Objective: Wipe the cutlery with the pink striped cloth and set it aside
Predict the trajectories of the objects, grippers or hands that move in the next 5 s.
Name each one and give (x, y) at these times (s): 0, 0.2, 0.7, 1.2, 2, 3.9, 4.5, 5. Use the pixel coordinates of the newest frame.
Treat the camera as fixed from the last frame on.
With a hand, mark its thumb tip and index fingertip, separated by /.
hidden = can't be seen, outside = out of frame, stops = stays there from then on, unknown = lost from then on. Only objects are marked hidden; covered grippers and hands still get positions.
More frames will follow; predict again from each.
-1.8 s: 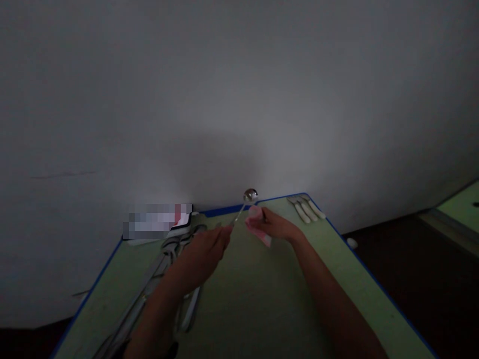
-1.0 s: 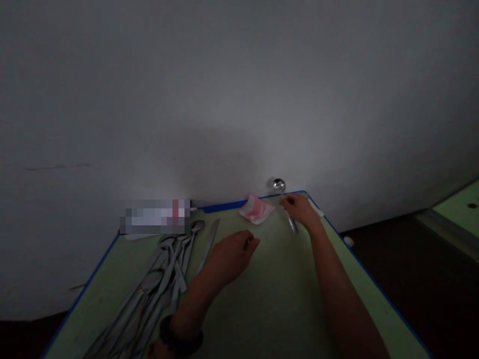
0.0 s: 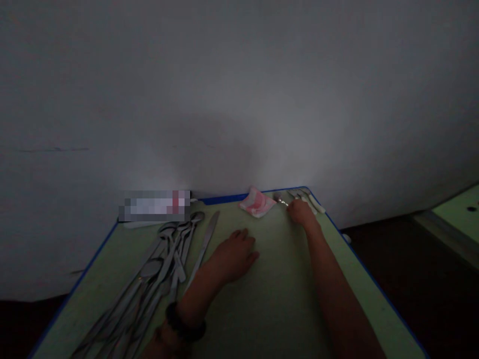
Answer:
pink striped cloth: (257, 203) (257, 203) (257, 203) (257, 203) (257, 203) (249, 209) (252, 222) (260, 207)
steel spoon: hidden hidden hidden hidden hidden (199, 242) (207, 243) (212, 234)
left hand: (256, 255)/(254, 245) (257, 255)/(255, 246) (257, 255)/(255, 246) (256, 256)/(255, 244) (257, 256)/(256, 243) (202, 238)/(208, 232) (205, 242)/(210, 224) (220, 232)/(218, 236)

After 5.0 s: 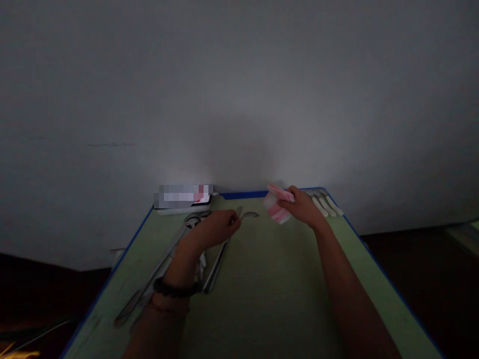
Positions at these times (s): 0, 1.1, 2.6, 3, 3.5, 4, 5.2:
pink striped cloth: (278, 203) (274, 188) (273, 186) (282, 182) (285, 177) (286, 179) (299, 175)
steel spoon: (232, 224) (238, 212) (249, 198) (264, 206) stops
left hand: (240, 224)/(237, 228) (247, 210)/(243, 233) (247, 207)/(237, 227) (267, 215)/(256, 235) (259, 212)/(250, 238) (267, 217)/(263, 242) (254, 226)/(253, 245)
right hand: (283, 203)/(286, 200) (278, 188)/(271, 187) (281, 177)/(268, 177) (280, 180)/(278, 179) (286, 176)/(280, 172) (282, 179)/(279, 184) (295, 173)/(282, 175)

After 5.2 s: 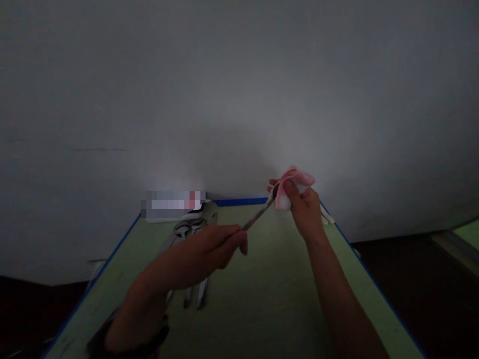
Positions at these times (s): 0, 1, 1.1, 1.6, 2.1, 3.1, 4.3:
pink striped cloth: (291, 185) (279, 229) (274, 230) (277, 255) (280, 232) (262, 194) (265, 196)
steel spoon: (258, 214) (249, 229) (248, 228) (251, 244) (250, 231) (257, 201) (262, 206)
left hand: (246, 238)/(244, 257) (233, 227)/(227, 240) (233, 225)/(227, 239) (238, 236)/(232, 252) (234, 227)/(235, 238) (252, 212)/(251, 230) (257, 220)/(255, 238)
right hand: (287, 183)/(275, 184) (282, 233)/(274, 217) (281, 233)/(272, 221) (278, 258)/(277, 257) (280, 232)/(286, 237) (261, 190)/(253, 192) (267, 188)/(258, 190)

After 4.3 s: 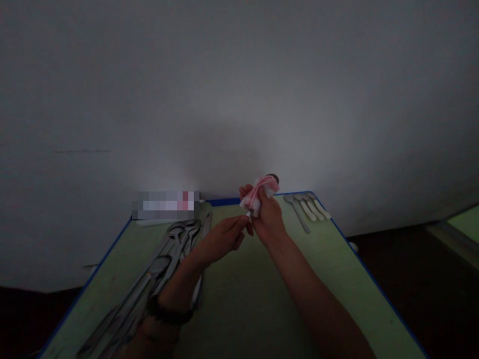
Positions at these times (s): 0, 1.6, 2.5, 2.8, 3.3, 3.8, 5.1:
pink striped cloth: (258, 193) (264, 250) (277, 184) (271, 187) (266, 188) (256, 194) (255, 266)
steel spoon: (255, 204) (234, 247) (259, 207) (257, 208) (255, 204) (254, 198) (252, 259)
left hand: (250, 219)/(248, 236) (210, 246)/(205, 262) (253, 221)/(254, 235) (251, 222)/(253, 233) (237, 236)/(245, 240) (243, 233)/(241, 247) (241, 282)/(235, 270)
right hand: (260, 186)/(251, 188) (264, 249)/(255, 247) (279, 178)/(273, 174) (274, 179)/(268, 177) (272, 180)/(266, 175) (260, 188)/(248, 189) (252, 275)/(256, 268)

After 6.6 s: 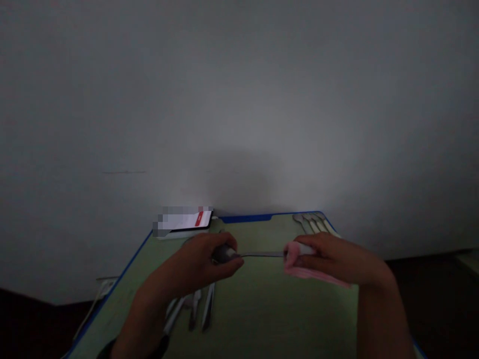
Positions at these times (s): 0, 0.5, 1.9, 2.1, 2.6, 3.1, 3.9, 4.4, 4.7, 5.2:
pink striped cloth: (303, 262) (295, 267) (273, 270) (268, 269) (272, 273) (278, 274) (273, 274) (272, 272) (280, 244) (273, 238)
steel spoon: (263, 254) (269, 257) (262, 259) (259, 256) (259, 260) (254, 258) (245, 252) (239, 250) (239, 250) (253, 257)
left hand: (241, 262)/(234, 259) (256, 258)/(244, 268) (251, 261)/(245, 245) (240, 249)/(241, 242) (249, 256)/(250, 265) (245, 252)/(245, 242) (240, 247)/(243, 247) (243, 251)/(245, 251) (244, 253)/(245, 260) (253, 261)/(255, 271)
right hand: (295, 266)/(294, 265) (283, 267)/(289, 268) (265, 266)/(267, 270) (262, 263)/(261, 267) (265, 270)/(263, 271) (268, 267)/(268, 275) (265, 268)/(265, 275) (265, 266)/(263, 270) (286, 232)/(273, 234) (281, 236)/(273, 235)

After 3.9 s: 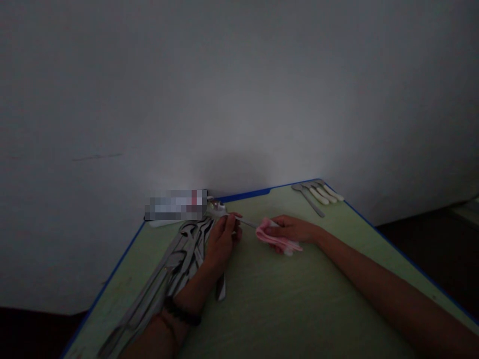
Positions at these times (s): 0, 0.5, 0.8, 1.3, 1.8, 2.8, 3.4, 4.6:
pink striped cloth: (275, 237) (274, 236) (279, 209) (272, 205) (267, 213) (274, 211) (267, 220) (276, 212)
steel spoon: (243, 221) (237, 221) (236, 220) (253, 225) (260, 234) (269, 225) (265, 219) (267, 225)
left hand: (237, 216)/(241, 218) (241, 221)/(244, 222) (242, 221)/(245, 230) (253, 228)/(257, 238) (262, 237)/(265, 245) (266, 244)/(265, 258) (265, 246)/(261, 264) (264, 244)/(268, 246)
right hand: (266, 232)/(267, 240) (266, 230)/(266, 237) (284, 196)/(271, 201) (279, 202)/(272, 203) (274, 211)/(271, 209) (276, 208)/(271, 211) (269, 215)/(266, 217) (275, 209)/(272, 207)

